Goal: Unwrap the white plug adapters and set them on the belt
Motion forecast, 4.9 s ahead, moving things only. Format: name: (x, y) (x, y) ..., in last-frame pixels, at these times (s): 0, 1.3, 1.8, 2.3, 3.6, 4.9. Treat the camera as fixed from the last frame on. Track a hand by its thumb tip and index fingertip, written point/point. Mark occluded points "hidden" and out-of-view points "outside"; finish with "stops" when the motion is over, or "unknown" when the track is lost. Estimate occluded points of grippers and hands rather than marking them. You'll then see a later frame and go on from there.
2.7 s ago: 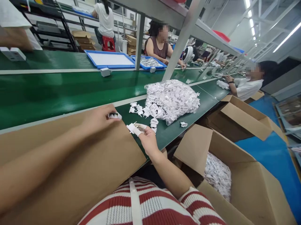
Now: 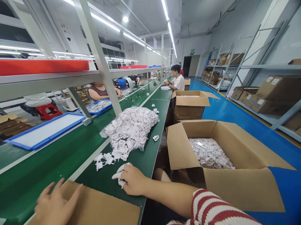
white adapter housing: hidden (79, 154) (79, 154) (79, 154) outside outside
white two-pin plug cap: (119, 178) (120, 178) (119, 180) (118, 179) (111, 212) (96, 213)
right hand: (121, 184)/(114, 182) (118, 188)/(114, 174) (117, 189)/(114, 178) (116, 187)/(113, 177) (115, 213)/(112, 213) (108, 205)/(97, 210)

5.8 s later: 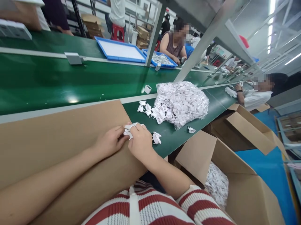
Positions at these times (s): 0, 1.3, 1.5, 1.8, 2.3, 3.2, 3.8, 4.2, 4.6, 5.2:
white adapter housing: (127, 131) (170, 159) (164, 178) (162, 177) (137, 168) (66, 95) (64, 108) (64, 108) hidden hidden
white adapter housing: (147, 89) (147, 89) (147, 89) (147, 89) (147, 89) (147, 89) (131, 136) (126, 138) (123, 137) (118, 138)
white two-pin plug cap: (128, 129) (137, 136) (132, 144) (146, 139) (135, 143) (64, 88) (57, 93) hidden hidden hidden
white two-pin plug cap: hidden hidden hidden hidden hidden (149, 131) (141, 138) (138, 146) (142, 136) (129, 134)
right hand: (131, 134)/(127, 130) (138, 151)/(132, 140) (137, 169)/(139, 147) (144, 165)/(152, 142) (135, 163)/(142, 144) (154, 134)/(154, 128) (143, 143)/(143, 137) (142, 150)/(138, 144) (140, 141)/(141, 132) (138, 138)/(128, 133)

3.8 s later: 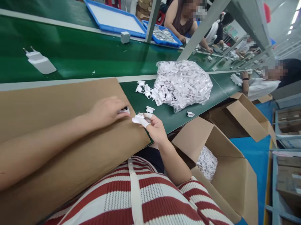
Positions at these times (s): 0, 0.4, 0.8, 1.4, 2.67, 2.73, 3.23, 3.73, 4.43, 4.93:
white adapter housing: (124, 111) (120, 113) (116, 112) (111, 113) (111, 97) (103, 84) hidden hidden (38, 58) (38, 58)
white adapter housing: hidden hidden hidden (145, 63) (145, 63) (145, 63) (145, 63) (145, 63) (128, 89) (121, 113)
white two-pin plug cap: (137, 119) (134, 126) (138, 116) (125, 114) (106, 94) (97, 81) hidden hidden (27, 49) (27, 49)
white two-pin plug cap: hidden hidden hidden hidden hidden hidden (148, 109) (147, 108) (150, 109) (130, 111)
left hand: (129, 111)/(127, 106) (127, 118)/(125, 113) (127, 117)/(125, 114) (124, 118)/(126, 113) (115, 103)/(113, 101) (110, 95)/(108, 90) unknown
right hand: (138, 121)/(138, 116) (137, 129)/(133, 123) (136, 119)/(137, 111) (133, 117)/(123, 112) (139, 114)/(135, 102) (144, 114)/(141, 102) (146, 114)/(143, 104) (143, 112)/(142, 106) (147, 110)/(147, 106) (134, 114)/(135, 109)

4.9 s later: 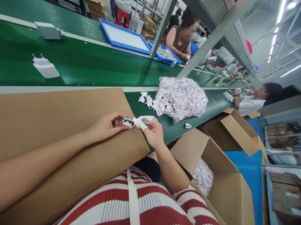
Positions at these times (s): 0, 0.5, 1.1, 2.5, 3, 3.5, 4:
white adapter housing: (128, 122) (125, 123) (120, 121) hidden (82, 61) (82, 61) hidden
white two-pin plug cap: (137, 121) (134, 129) (125, 121) hidden (76, 59) hidden hidden
handful of white plug caps: (146, 99) (146, 99) (146, 99) hidden (139, 105) stops
handful of white plug caps: hidden hidden hidden hidden (179, 97) (168, 98) (157, 99)
left hand: (130, 126)/(127, 118) (131, 129)/(130, 123) (130, 128)/(129, 124) unknown
right hand: (138, 124)/(139, 119) (137, 135)/(134, 127) (137, 126)/(127, 123) unknown

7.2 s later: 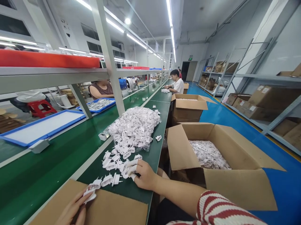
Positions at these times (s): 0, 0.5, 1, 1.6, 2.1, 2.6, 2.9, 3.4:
white adapter housing: (103, 136) (103, 136) (103, 136) (103, 136) (104, 156) (106, 180) outside outside
white two-pin plug cap: hidden hidden hidden hidden (129, 172) (133, 171) (119, 188) (103, 217)
right hand: (134, 175)/(129, 176) (131, 174)/(127, 173) (131, 175)/(124, 167) (137, 175)/(127, 173) (130, 176)/(123, 173) (132, 173)/(129, 172) (119, 188)/(120, 182) (118, 204)/(109, 208)

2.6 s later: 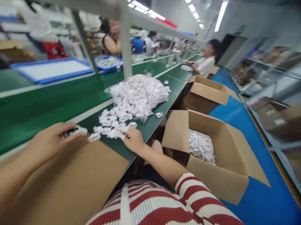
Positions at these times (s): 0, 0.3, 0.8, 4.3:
white adapter housing: (75, 131) (29, 182) (40, 181) outside
white two-pin plug cap: (122, 134) (105, 142) (87, 157) hidden
left hand: (87, 136)/(81, 135) (88, 159)/(91, 155) (80, 161)/(90, 151) (106, 160)/(110, 152)
right hand: (120, 135)/(118, 133) (105, 143)/(107, 139) (102, 153)/(94, 154) unknown

